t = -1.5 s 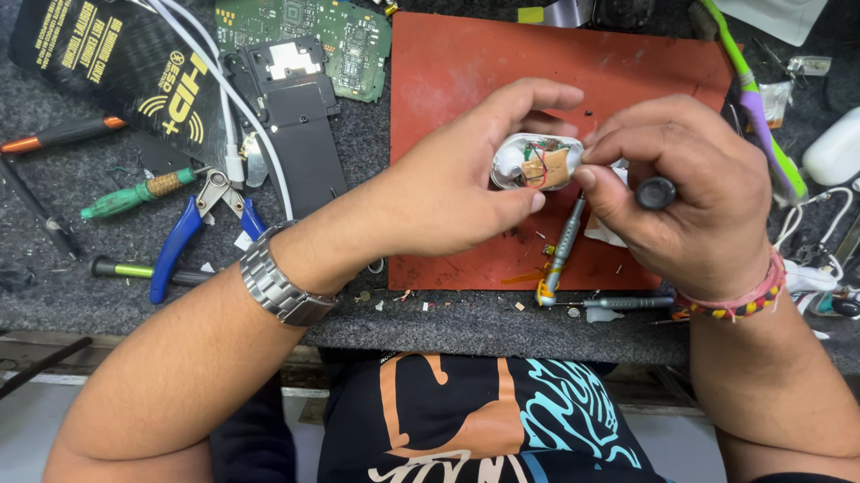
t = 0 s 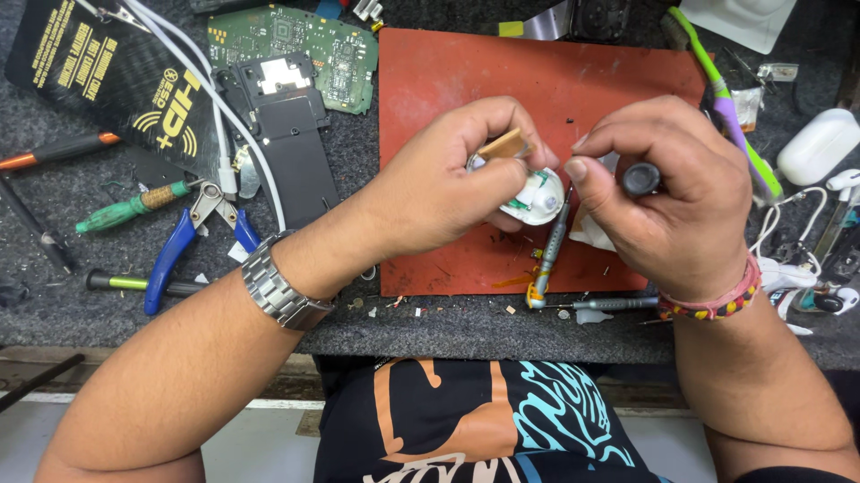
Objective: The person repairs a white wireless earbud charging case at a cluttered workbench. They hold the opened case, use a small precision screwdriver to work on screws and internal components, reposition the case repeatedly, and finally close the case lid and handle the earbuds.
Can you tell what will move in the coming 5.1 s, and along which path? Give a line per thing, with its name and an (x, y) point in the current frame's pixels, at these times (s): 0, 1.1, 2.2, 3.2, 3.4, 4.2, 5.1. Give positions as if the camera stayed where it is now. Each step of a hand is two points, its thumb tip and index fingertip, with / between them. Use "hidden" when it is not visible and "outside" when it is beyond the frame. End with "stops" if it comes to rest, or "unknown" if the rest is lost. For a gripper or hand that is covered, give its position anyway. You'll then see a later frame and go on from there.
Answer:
opened white earbud charging case: (521, 189) (525, 190) (526, 216) (527, 204) stops
gold precision screwdriver with black cap: (640, 178) (695, 192) (659, 204) (694, 224) stops
left hand: (526, 169)/(544, 162) (541, 167)/(546, 177) (548, 212)/(550, 210) (545, 184)/(546, 196) (548, 190)/(553, 199) (548, 186)/(549, 197) (545, 185)/(545, 196)
right hand: (569, 162)/(592, 150) (750, 203)/(674, 153) (691, 231)/(643, 185) (782, 291)/(718, 209) (774, 285)/(715, 211) (774, 287)/(712, 215) (781, 287)/(718, 208)

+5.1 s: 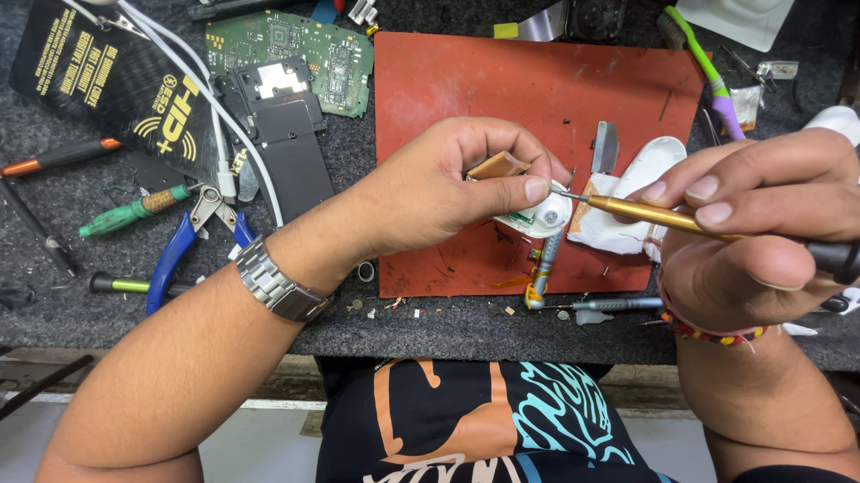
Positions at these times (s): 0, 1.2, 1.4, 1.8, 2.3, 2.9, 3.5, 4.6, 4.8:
gold precision screwdriver with black cap: (695, 224) (690, 219) (688, 217) (673, 208) (690, 201) (665, 195) (652, 186) (636, 197) (636, 196)
left hand: (544, 185)/(545, 196) (546, 194)/(549, 201) (544, 193)/(546, 200) (540, 188)/(536, 198) (543, 188)/(543, 193) (508, 176)/(557, 166) (513, 187)/(560, 181) (515, 182)/(557, 183) (515, 181)/(558, 182)
right hand: (781, 287)/(718, 208) (777, 270)/(719, 207) (758, 257)/(709, 208) (694, 245)/(682, 197) (729, 235)/(714, 185) (696, 219)/(683, 178) (669, 213)/(668, 173) (630, 232)/(647, 183) (630, 232)/(647, 183)

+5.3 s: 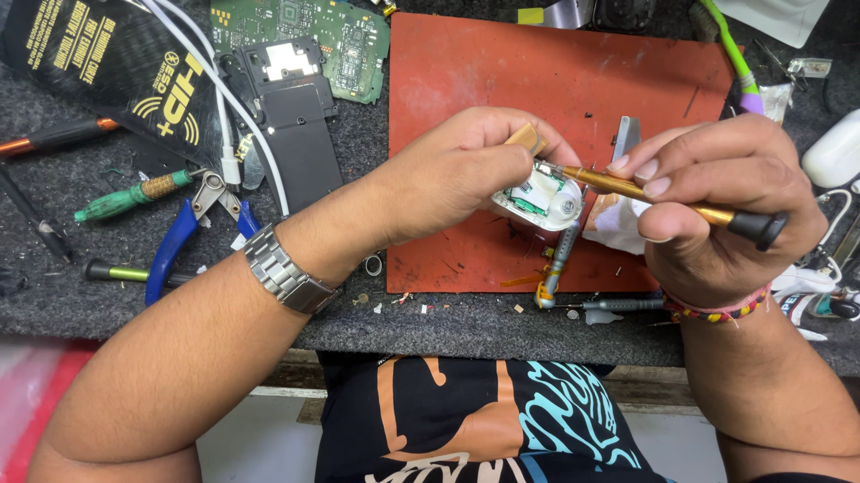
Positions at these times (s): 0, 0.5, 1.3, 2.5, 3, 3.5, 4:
gold precision screwdriver with black cap: (656, 196) (684, 186) (699, 187) (689, 195) (690, 197) (693, 198) (667, 207)
left hand: (528, 168)/(569, 174) (554, 188)/(560, 172) (562, 195)/(563, 184) (563, 195)/(561, 183) (562, 196)/(561, 184) (560, 204)/(566, 170) (561, 204)/(558, 174)
right hand: (651, 235)/(670, 185) (720, 221)/(709, 173) (746, 211)/(725, 174) (704, 213)/(695, 182) (706, 222)/(700, 187) (715, 223)/(706, 188) (665, 241)/(681, 192)

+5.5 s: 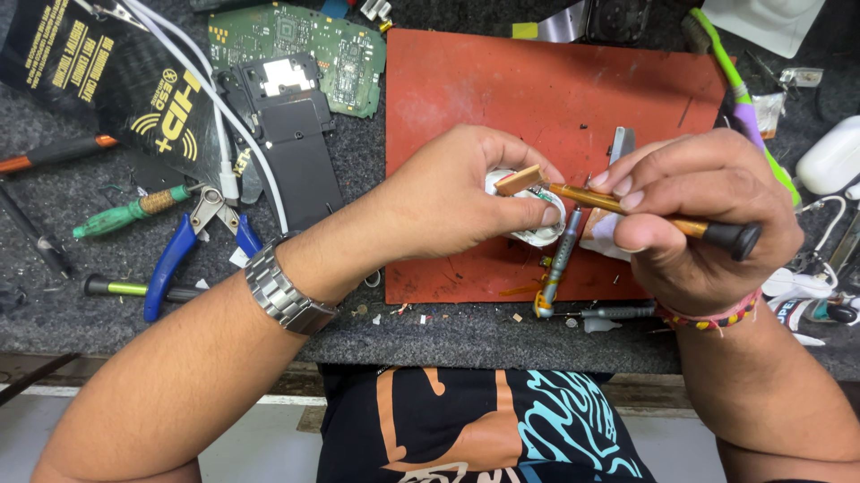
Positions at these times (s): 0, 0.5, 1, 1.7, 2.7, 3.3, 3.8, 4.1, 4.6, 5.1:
gold precision screwdriver with black cap: (642, 212) (656, 204) (680, 191) (684, 197) (687, 200) (675, 210) (666, 215) (656, 219) (644, 220) (645, 228)
left hand: (555, 220)/(560, 198) (554, 213)/(550, 199) (552, 203)/(543, 200) (552, 212)/(548, 202) (550, 216)/(555, 204) (550, 217)/(554, 207) (551, 220)/(556, 189) (552, 216)/(556, 175) (550, 219)/(557, 171) (548, 236)/(559, 171)
right hand: (624, 244)/(647, 195) (676, 235)/(674, 196) (732, 212)/(695, 190) (736, 219)/(696, 195) (736, 226)/(700, 192) (712, 236)/(695, 205) (691, 249)/(680, 212) (666, 255)/(668, 208) (639, 255)/(648, 210) (642, 276)/(649, 218)

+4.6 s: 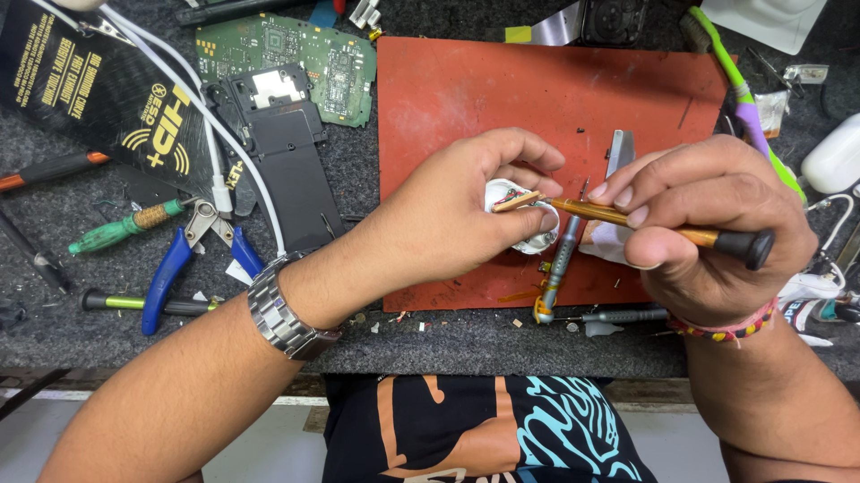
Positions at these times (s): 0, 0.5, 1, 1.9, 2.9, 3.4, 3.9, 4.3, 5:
opened white earbud charging case: (521, 216) (519, 224) (516, 233) (514, 241) (495, 215) (468, 142) (461, 163) (466, 182) (485, 169)
gold precision screwdriver with black cap: (645, 223) (647, 231) (651, 239) (654, 236) (678, 212) (709, 137) (682, 163) (665, 159) (643, 155)
left hand: (550, 221)/(558, 171) (549, 238)/(559, 171) (543, 251)/(553, 185) (547, 264)/(548, 223) (496, 208)/(516, 141) (486, 113)/(455, 77) (477, 143)/(459, 89) (478, 166)/(461, 107) (497, 140)/(506, 100)
right hand: (640, 259)/(649, 212) (644, 281)/(651, 220) (667, 274)/(671, 227) (642, 243)/(707, 208) (678, 212)/(744, 184) (766, 131)/(768, 139) (699, 168)/(726, 151) (691, 139)/(691, 158) (666, 144)/(667, 152)

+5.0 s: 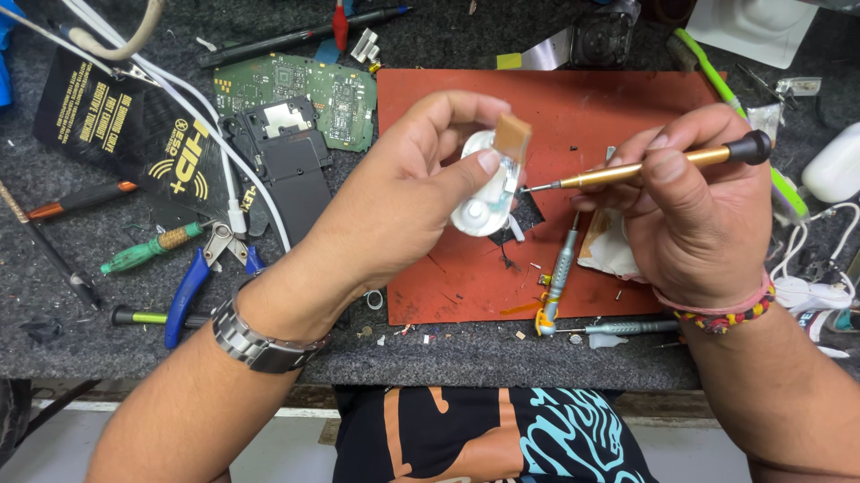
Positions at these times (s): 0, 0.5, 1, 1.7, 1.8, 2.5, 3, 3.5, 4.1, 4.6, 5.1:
gold precision screwdriver with black cap: (642, 168) (640, 164) (633, 165) (638, 173) (641, 174) (643, 177) (641, 193) (644, 195) (641, 201) (618, 218) (601, 225)
left hand: (497, 157)/(505, 119) (507, 177)/(520, 163) (507, 196)/(514, 180) (511, 194)/(511, 181) (509, 191)/(508, 182) (505, 193)/(508, 179) (506, 193)/(511, 176) (503, 196)/(514, 174) (503, 194)/(517, 174) (501, 185)/(504, 170) (500, 181)/(498, 163)
right hand: (664, 157)/(667, 164) (655, 153)/(662, 155) (646, 156)/(659, 154) (645, 165)/(664, 166) (647, 163)/(666, 165) (642, 169)/(669, 169) (621, 194)/(666, 177) (624, 196)/(669, 174) (617, 202)/(665, 177) (588, 225)/(628, 221) (575, 238)/(608, 234)

